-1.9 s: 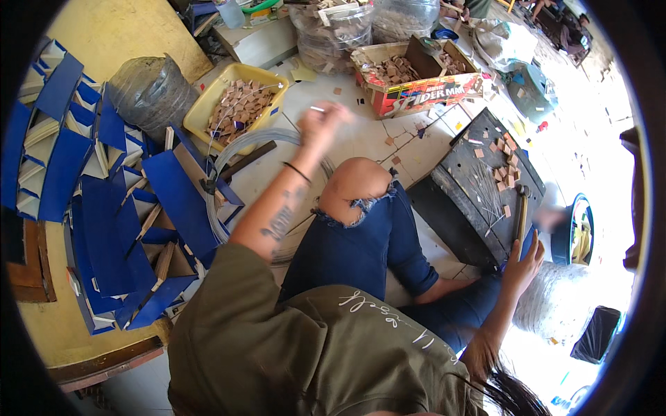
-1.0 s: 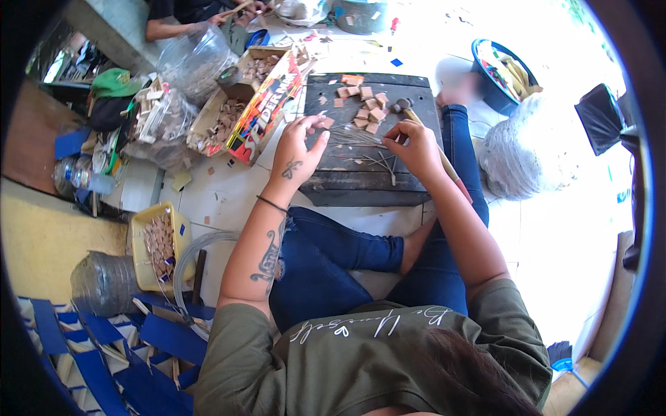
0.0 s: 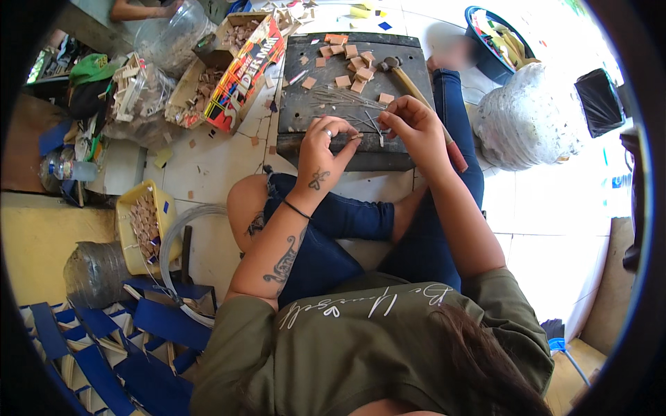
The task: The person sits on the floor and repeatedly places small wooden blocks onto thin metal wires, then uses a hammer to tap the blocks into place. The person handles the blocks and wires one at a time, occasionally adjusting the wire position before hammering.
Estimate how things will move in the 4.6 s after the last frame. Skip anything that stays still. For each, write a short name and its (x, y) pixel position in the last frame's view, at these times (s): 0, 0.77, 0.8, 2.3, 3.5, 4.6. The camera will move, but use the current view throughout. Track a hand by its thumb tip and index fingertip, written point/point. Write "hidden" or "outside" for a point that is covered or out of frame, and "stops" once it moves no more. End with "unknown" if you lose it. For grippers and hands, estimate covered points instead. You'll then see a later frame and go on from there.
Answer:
hammer with wooden handle: (426, 108) (426, 108) (426, 108) (404, 149) (410, 140) (409, 94)
short thin metal wire: (375, 121) (358, 133) (358, 133) hidden hidden hidden
left hand: (355, 139)/(353, 132) (353, 142)/(349, 135) (353, 142)/(349, 135) (354, 131)/(350, 134) (354, 133)/(350, 135) (168, 173)/(166, 174)
right hand: (381, 116)/(385, 116) (361, 129)/(364, 123) (360, 129)/(364, 123) (441, 194)/(430, 155) (446, 194)/(434, 157) (404, 114)/(406, 86)

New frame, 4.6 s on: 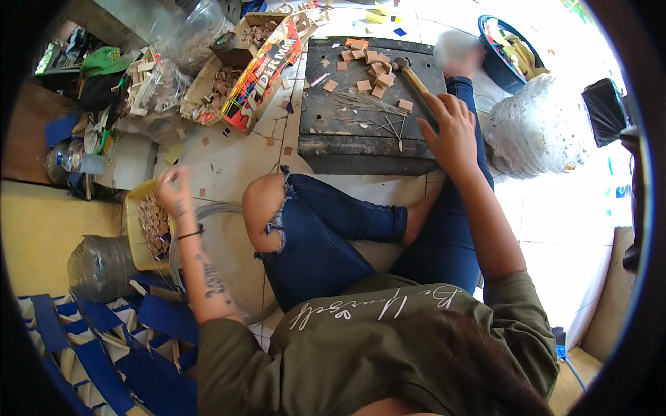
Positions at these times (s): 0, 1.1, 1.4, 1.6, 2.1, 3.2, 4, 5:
hammer with wooden handle: (427, 101) (434, 105) (434, 105) (434, 105) (434, 105) (434, 105) (430, 146) (433, 154)
small square wooden block: (363, 86) (364, 85) (361, 108) (375, 134) (376, 138) (371, 136) (377, 132) (377, 134)
short thin metal wire: hidden (394, 107) (401, 115) (384, 127) (384, 131) (377, 131) hidden hidden
left hand: (182, 170)/(180, 170) (360, 88)/(355, 82) (356, 115)/(355, 108) (372, 140)/(369, 133) (376, 143)/(373, 136) (381, 136)/(377, 134) (379, 133)/(374, 135) (378, 134)/(371, 137)
right hand: (422, 121)/(424, 94) (403, 109)/(402, 104) (411, 117)/(409, 113) (394, 127)/(391, 124) (386, 125)/(389, 122) (384, 131)/(388, 124) (461, 198)/(455, 166) (461, 208)/(456, 173)

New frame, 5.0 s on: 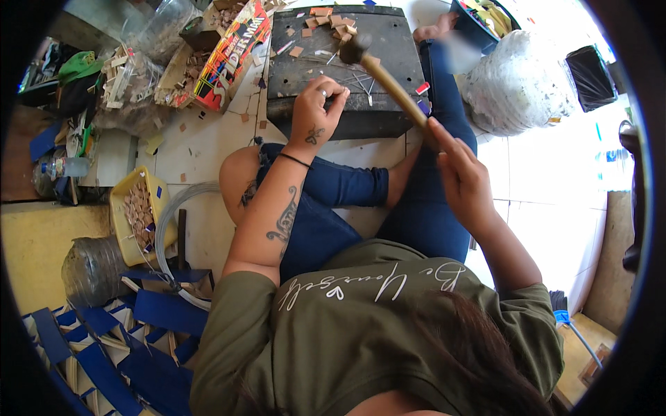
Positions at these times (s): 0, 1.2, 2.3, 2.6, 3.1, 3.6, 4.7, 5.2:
hammer with wooden handle: (402, 99) (404, 62) stops
short thin metal wire: hidden hidden (360, 80) (352, 90) (352, 91) (353, 90) (351, 90) hidden
left hand: (347, 93)/(341, 96) (205, 90)/(194, 76) (343, 99)/(339, 91) (347, 101)/(340, 95) (348, 100)/(342, 95) (349, 100)/(342, 94) (349, 99)/(342, 95) (349, 90)/(344, 92)
right hand: (440, 155)/(429, 117) (352, 64)/(355, 64) (368, 75)/(371, 73) (356, 85)/(359, 79) (354, 85)/(357, 80) (355, 81)/(359, 77) (353, 83)/(356, 77) (385, 72)/(393, 54)

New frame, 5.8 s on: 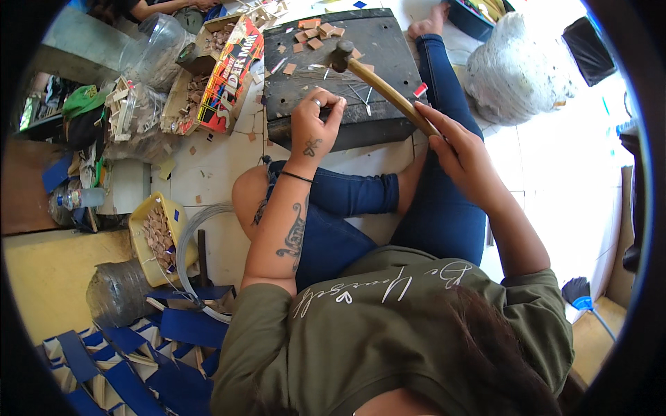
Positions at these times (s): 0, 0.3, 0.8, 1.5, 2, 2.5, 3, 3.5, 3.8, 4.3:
hammer with wooden handle: (396, 100) (392, 116) (390, 115) (401, 73) stops
small square wooden block: (339, 100) (339, 99) (340, 98) (342, 102) (344, 106) (335, 116) (316, 113) (327, 112) (352, 114) (353, 114)
left hand: (342, 102)/(337, 106) (341, 101)/(335, 105) (343, 101)/(336, 105) (344, 104)/(339, 102) (345, 109)/(337, 104) (336, 121)/(330, 116) (318, 116)/(309, 115) (331, 117)/(323, 115) (352, 119)/(346, 114) (353, 119)/(346, 114)
right hand: (433, 137)/(419, 99) (433, 159)/(417, 111) (432, 159)/(414, 113) (395, 98)/(392, 70) (365, 109)/(362, 104) (360, 107)/(360, 100) (382, 105)/(379, 96) (414, 103)/(411, 99) (405, 118)/(396, 110) (391, 110)/(385, 103)

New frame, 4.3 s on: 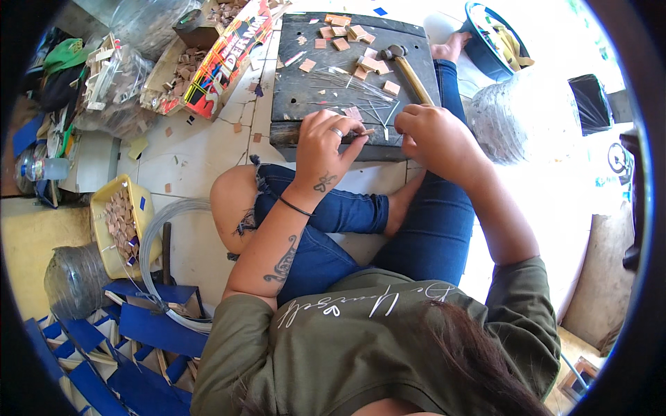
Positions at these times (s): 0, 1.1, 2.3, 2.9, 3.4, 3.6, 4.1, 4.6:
left hand: (365, 137)/(361, 132) (364, 135)/(360, 127) (365, 135)/(361, 129) (365, 135)/(361, 128) (365, 135)/(361, 129) (365, 135)/(360, 129) (369, 126)/(365, 122) (368, 123)/(362, 125)
right hand: (409, 137)/(405, 130) (375, 124)/(379, 118) (374, 125)/(375, 117) (377, 123)/(379, 117) (375, 124)/(377, 117) (375, 125)/(377, 119) (372, 123)/(374, 112) (440, 126)/(443, 104)

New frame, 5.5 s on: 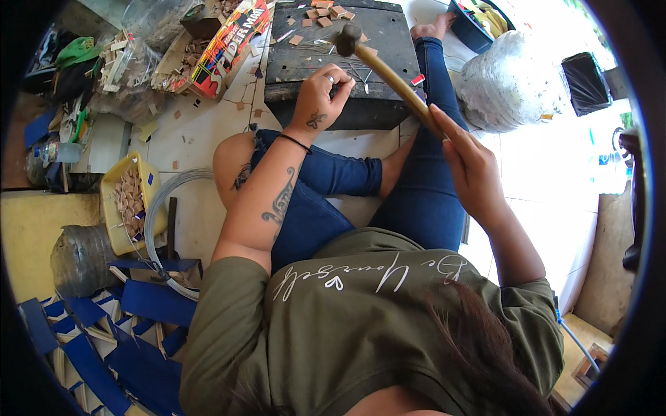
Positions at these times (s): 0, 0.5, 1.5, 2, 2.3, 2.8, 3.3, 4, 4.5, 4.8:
hammer with wooden handle: (401, 88) (413, 63) stops
small square wooden block: (351, 81) (350, 80) (362, 79) (370, 79) (371, 78) (372, 92) (362, 152) (356, 149) stops
left hand: (352, 82)/(347, 84) (350, 85)/(349, 82) (357, 85)/(355, 82) (367, 84)/(367, 81) (366, 85)/(370, 89) (366, 101)/(368, 104) (356, 158)/(361, 159) (350, 156)/(361, 158) (355, 155)/(361, 155) (353, 158)/(363, 163)
right hand: (444, 143)/(431, 106) (429, 91)/(429, 71) (368, 76)/(367, 75) (377, 68)/(371, 78) (376, 69)/(372, 77) (376, 88)/(382, 94) (368, 149)/(370, 152) (364, 145)/(364, 148) (367, 147)/(370, 143) (363, 154)/(367, 153)

